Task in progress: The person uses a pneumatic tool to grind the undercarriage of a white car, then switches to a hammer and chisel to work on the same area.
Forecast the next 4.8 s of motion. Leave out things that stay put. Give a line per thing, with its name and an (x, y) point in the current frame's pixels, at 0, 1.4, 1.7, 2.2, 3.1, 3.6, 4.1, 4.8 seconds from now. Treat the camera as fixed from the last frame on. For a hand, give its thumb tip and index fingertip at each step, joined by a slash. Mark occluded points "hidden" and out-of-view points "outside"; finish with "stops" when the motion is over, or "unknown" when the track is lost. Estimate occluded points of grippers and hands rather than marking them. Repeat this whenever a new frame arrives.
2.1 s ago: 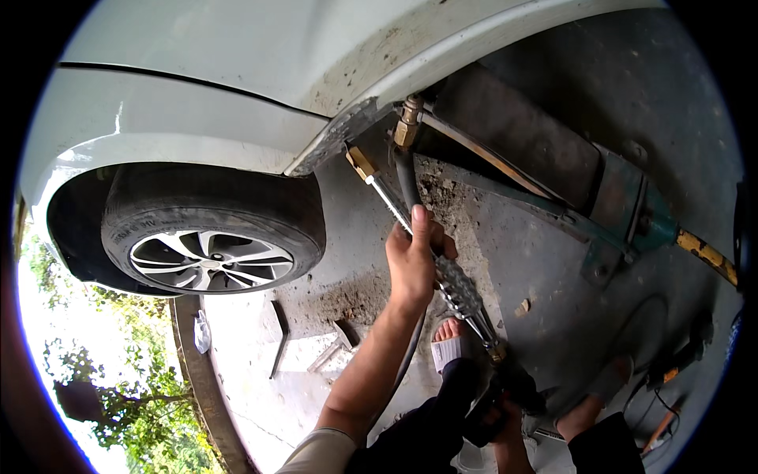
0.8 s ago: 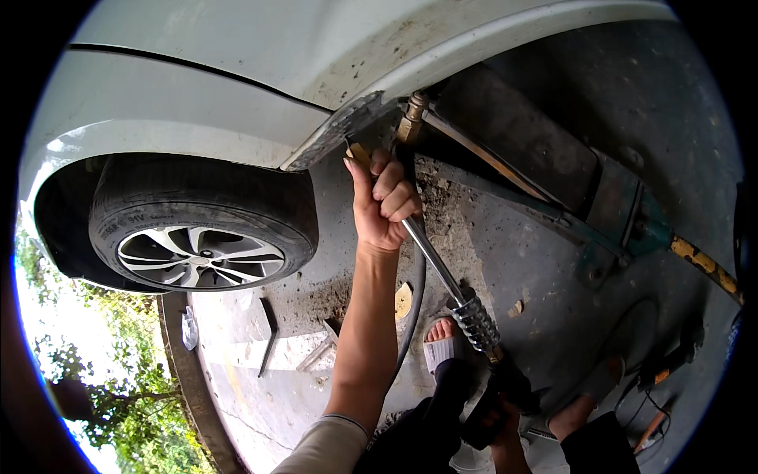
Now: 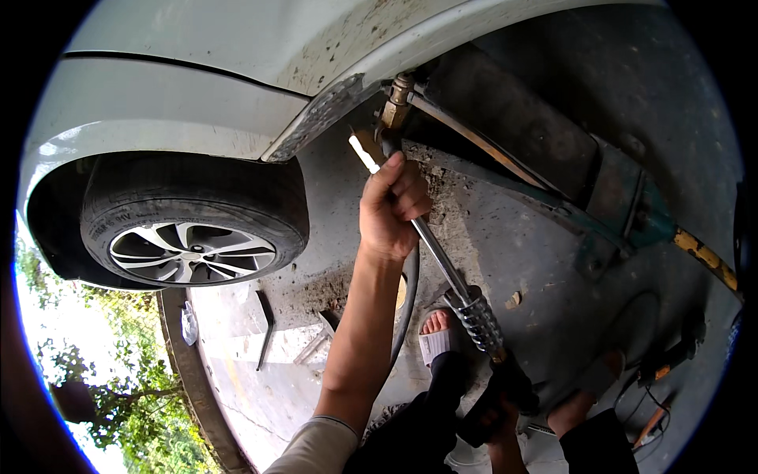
slide-hammer dent puller with brass tip and black grip: (439, 257) (432, 257) (442, 251) (438, 253) (434, 258) (435, 263) (419, 266) (425, 264)
left hand: (392, 157)/(390, 175) (466, 256)/(462, 265) (432, 206)/(442, 226) (445, 228)/(456, 241) (448, 277)/(450, 264) (449, 282)/(456, 272) (429, 284)/(438, 270) (429, 283)/(441, 266)

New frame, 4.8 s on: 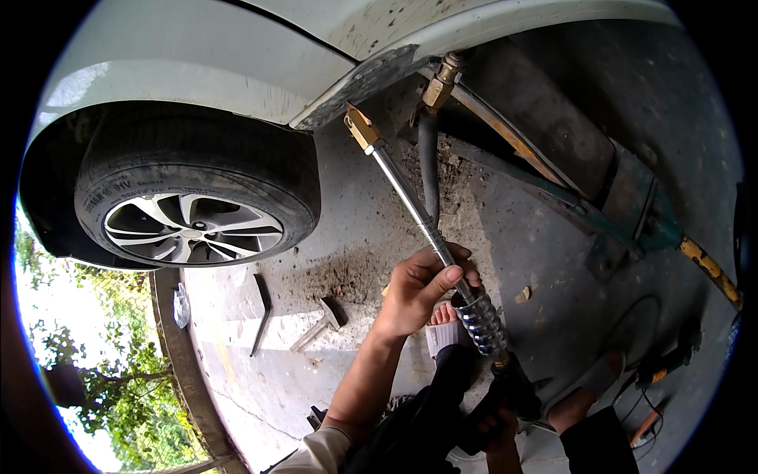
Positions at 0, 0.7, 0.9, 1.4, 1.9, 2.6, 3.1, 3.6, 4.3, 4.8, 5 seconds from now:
slide-hammer dent puller with brass tip and black grip: (444, 252) (440, 252) (443, 251) (439, 253) (447, 252) (450, 256) (447, 255) (455, 256) (458, 252) (453, 254) (462, 254)
left hand: (456, 271)/(467, 254) (451, 228)/(462, 255) (479, 255)/(482, 266) (465, 265)/(464, 251) (406, 227)/(435, 198) (396, 191)/(423, 216) (408, 182)/(433, 223) (430, 179)/(428, 225) (427, 170)/(427, 221) (487, 258)/(494, 275) (448, 189)/(468, 204)
right hand: (502, 407)/(499, 416) (502, 408)/(494, 411) (502, 408)/(496, 413) (501, 408)/(496, 408) (503, 405)/(497, 410) (506, 409)/(500, 412) (507, 407)/(498, 410) (505, 407)/(503, 409) (507, 411)/(495, 403) (505, 421)/(495, 414) (507, 422)/(497, 414)

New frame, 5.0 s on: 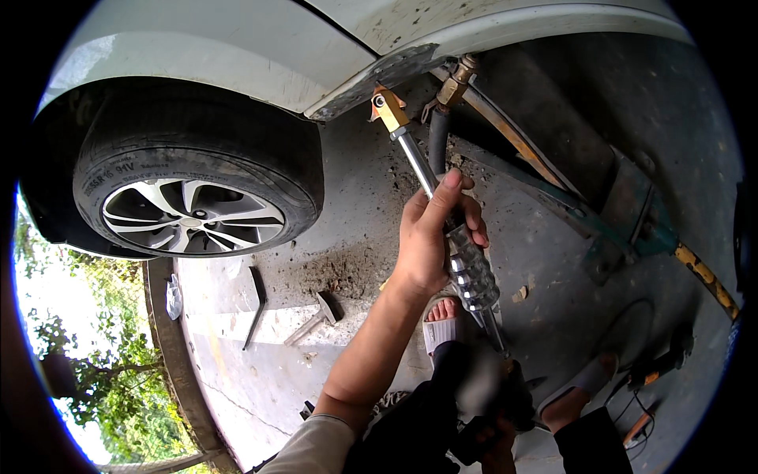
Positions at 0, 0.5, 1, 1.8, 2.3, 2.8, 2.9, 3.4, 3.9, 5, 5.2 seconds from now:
slide-hammer dent puller with brass tip and black grip: (464, 251) (462, 252) (464, 252) (472, 247) (476, 248) (470, 249) (465, 248) (470, 247) (479, 247) stops
left hand: (457, 186)/(475, 201) (421, 186)/(457, 181) (437, 221)/(456, 261) (487, 215)/(473, 254) (485, 218)/(474, 256) (444, 159)/(470, 197) (485, 213)/(500, 246) (476, 261)/(495, 257) (491, 243)/(487, 264) (496, 226)/(497, 241) (470, 171)/(484, 181)

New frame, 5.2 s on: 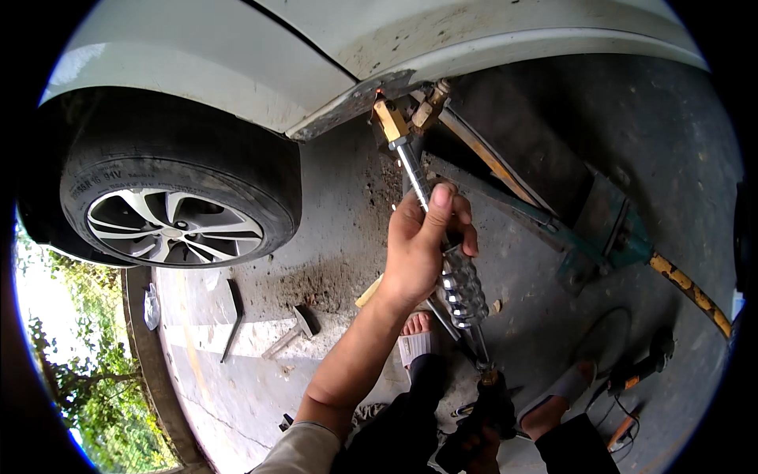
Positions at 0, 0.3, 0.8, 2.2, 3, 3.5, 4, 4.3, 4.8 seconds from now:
slide-hammer dent puller with brass tip and black grip: (452, 257) (442, 263) (449, 263) (443, 260) (423, 268) (417, 272) stops
left hand: (442, 191)/(456, 200) (469, 280)/(472, 294) (470, 295)/(472, 278) (461, 240)/(453, 273) (430, 258)/(416, 288) (432, 270)/(437, 285) (446, 281)/(444, 292) (407, 256)/(431, 283) (410, 298)/(432, 284)

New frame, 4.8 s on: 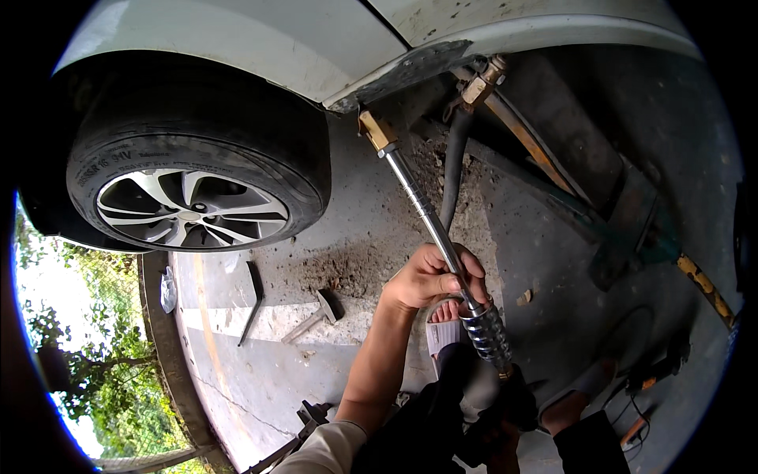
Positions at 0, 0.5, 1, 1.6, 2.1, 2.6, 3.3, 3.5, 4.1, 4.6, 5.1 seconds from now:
slide-hammer dent puller with brass tip and black grip: (454, 261) (459, 261) (449, 256) (451, 256) (449, 261) (433, 257) (446, 255) (443, 256) (443, 258) (440, 258) (436, 258)
left hand: (457, 286)/(480, 272) (458, 249)/(456, 277) (464, 229)/(442, 267) (471, 223)/(448, 262) (464, 223)/(443, 264) (441, 240)/(452, 275) (461, 239)/(465, 275) stops
right hand: (502, 420)/(496, 421) (504, 409)/(497, 414) (500, 401)/(496, 399) (501, 400)/(497, 396) (500, 399)/(497, 393) (496, 401)/(490, 389) (500, 401)/(495, 393) (498, 402)/(494, 396) stops

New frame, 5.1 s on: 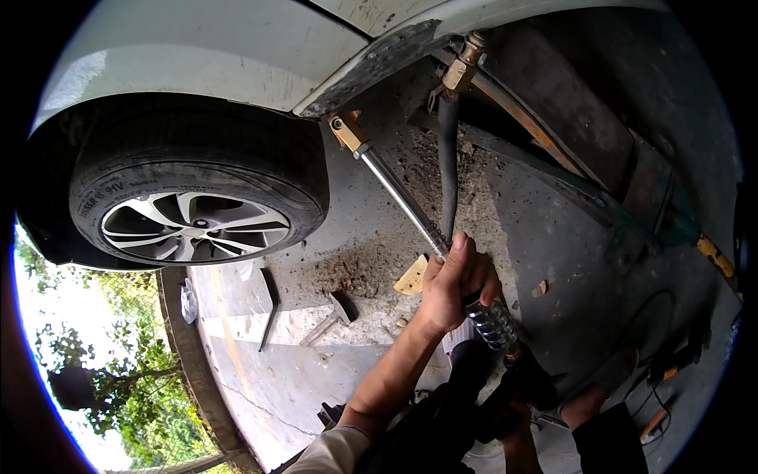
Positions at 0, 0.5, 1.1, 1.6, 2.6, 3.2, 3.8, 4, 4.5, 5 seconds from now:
slide-hammer dent puller with brass tip and black grip: (444, 254) (445, 254) (457, 250) (444, 253) (436, 254) (437, 253) (453, 240) (450, 238) (460, 235) (467, 235)
right hand: (512, 401)/(506, 396) (512, 399)/(508, 397) (519, 405)/(517, 407) (516, 402)/(514, 400) (509, 399)/(507, 400) (513, 400)/(510, 396) (523, 404)/(515, 406) (524, 403)/(517, 408) (524, 405)/(517, 412) (522, 403)/(518, 405)

